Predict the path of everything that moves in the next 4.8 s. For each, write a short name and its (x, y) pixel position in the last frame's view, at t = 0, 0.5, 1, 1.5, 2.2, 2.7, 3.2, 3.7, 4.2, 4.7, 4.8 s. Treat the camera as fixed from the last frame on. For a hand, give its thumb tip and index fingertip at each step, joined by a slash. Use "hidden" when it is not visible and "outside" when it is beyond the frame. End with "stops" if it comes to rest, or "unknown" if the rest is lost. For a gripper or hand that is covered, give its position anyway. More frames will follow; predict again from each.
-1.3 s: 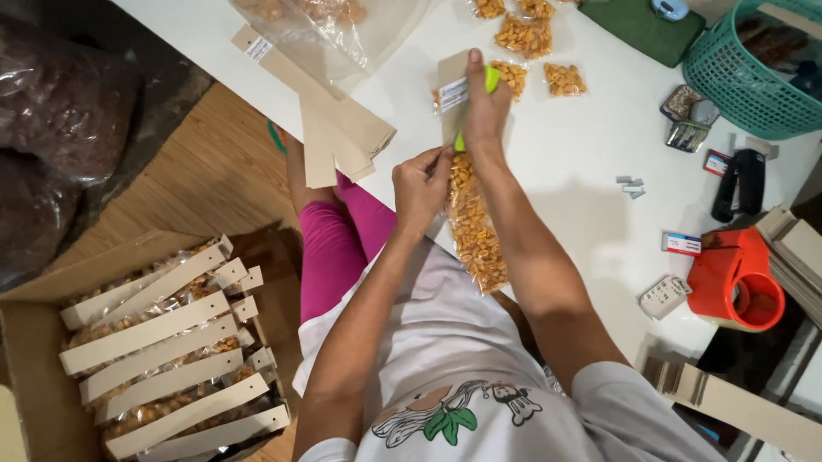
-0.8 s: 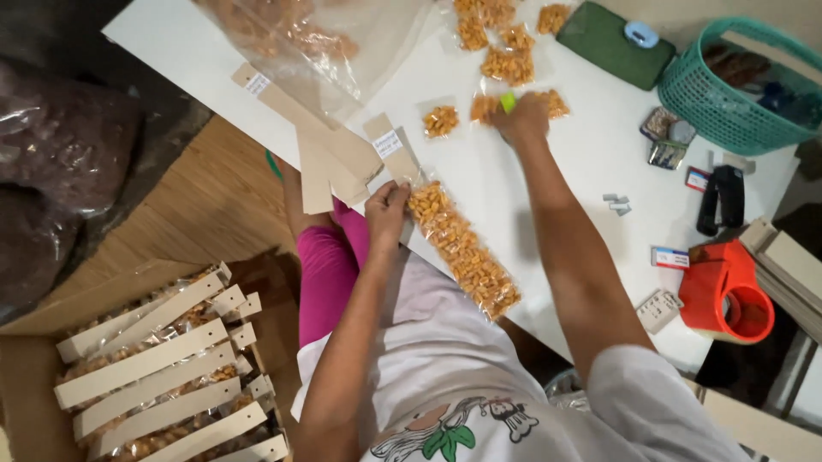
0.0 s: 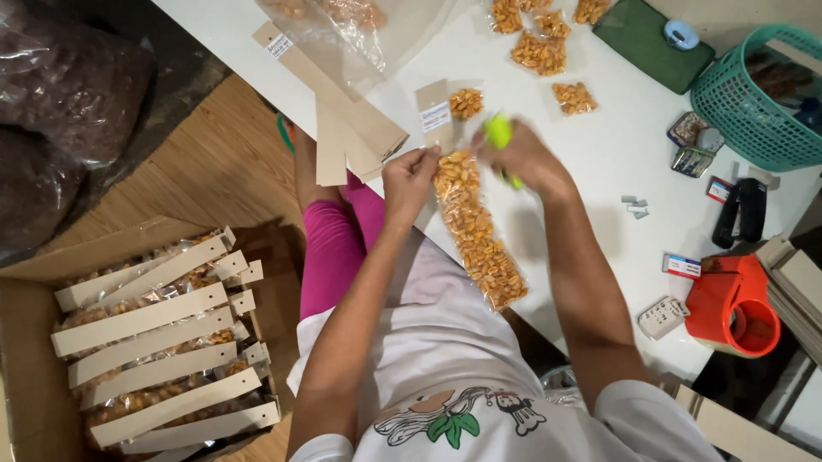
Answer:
lime green stapler: (502, 144) (490, 112) (542, 114) (528, 133) (494, 114) (483, 128) (590, 177) (469, 141) (380, 23) (414, 38) (421, 41)
cardboard strip filled with snack packets: (467, 212) (476, 215) (466, 230) (478, 228) (481, 227) (484, 235) (131, 371) (187, 361) stops
small snack packet: (457, 172) (469, 176) (445, 187) (454, 192) (467, 199) hidden hidden hidden hidden hidden hidden
small snack packet: (574, 98) (574, 98) (572, 96) (482, 180) (468, 174) (469, 195) (139, 367) hidden hidden hidden hidden
large clear plastic bag of snack packets: (353, 32) (353, 32) (353, 32) (353, 32) (353, 32) (353, 32) (353, 32) (353, 32) (353, 32) outside outside
left hand: (439, 149)/(443, 151) (455, 148)/(441, 177) (426, 163)/(430, 169) (430, 161)/(434, 152) (447, 155)/(449, 173) (450, 178)/(449, 195) (103, 409)/(108, 404) (345, 153)/(329, 148) (358, 117)/(329, 119) (364, 116)/(339, 124) (362, 116)/(338, 124)
right hand: (472, 144)/(484, 137) (492, 63)/(486, 100) (541, 118)/(556, 98) (494, 152)/(498, 122) (505, 63)/(485, 91) (484, 82)/(482, 112) (591, 134)/(579, 152) (463, 153)/(460, 136) (384, 26)/outside outside outside

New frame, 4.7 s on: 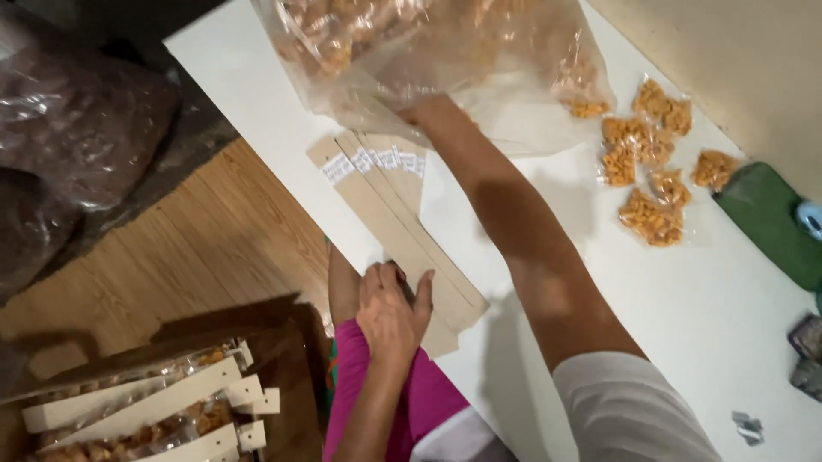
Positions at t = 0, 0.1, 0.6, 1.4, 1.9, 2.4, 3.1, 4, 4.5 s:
lime green stapler: (507, 194) (514, 198) (548, 217) (619, 251) (604, 257) (609, 269) (618, 391) (679, 399) (645, 374)
long beige cardboard strip: (417, 240) (417, 240) (429, 250) (452, 264) (474, 237) (474, 239) (547, 274) (628, 312) (613, 314)
large clear plastic bag of snack packets: (430, 51) (442, 58) (445, 189) stops
handful of small snack packets: hidden hidden (559, 239) (654, 451) stops
small snack packet: hidden hidden hidden (600, 325) (600, 325) (600, 325) (549, 383) (588, 403) (580, 397)
left hand: (433, 275)/(401, 280) (431, 276)/(400, 279) (416, 291)/(409, 307) (467, 350)/(459, 328) (480, 316)/(471, 301) (480, 317)/(473, 306) (542, 358)/(531, 332) (596, 414)/(591, 412) (588, 416)/(590, 408)
right hand: (394, 95)/(397, 76) (402, 100)/(412, 86) (542, 230)/(525, 185) (605, 263)/(623, 244) (594, 272)/(610, 252) (593, 287)/(602, 268) (568, 385)/(578, 367) (741, 371)/(667, 358) (676, 344)/(622, 323)

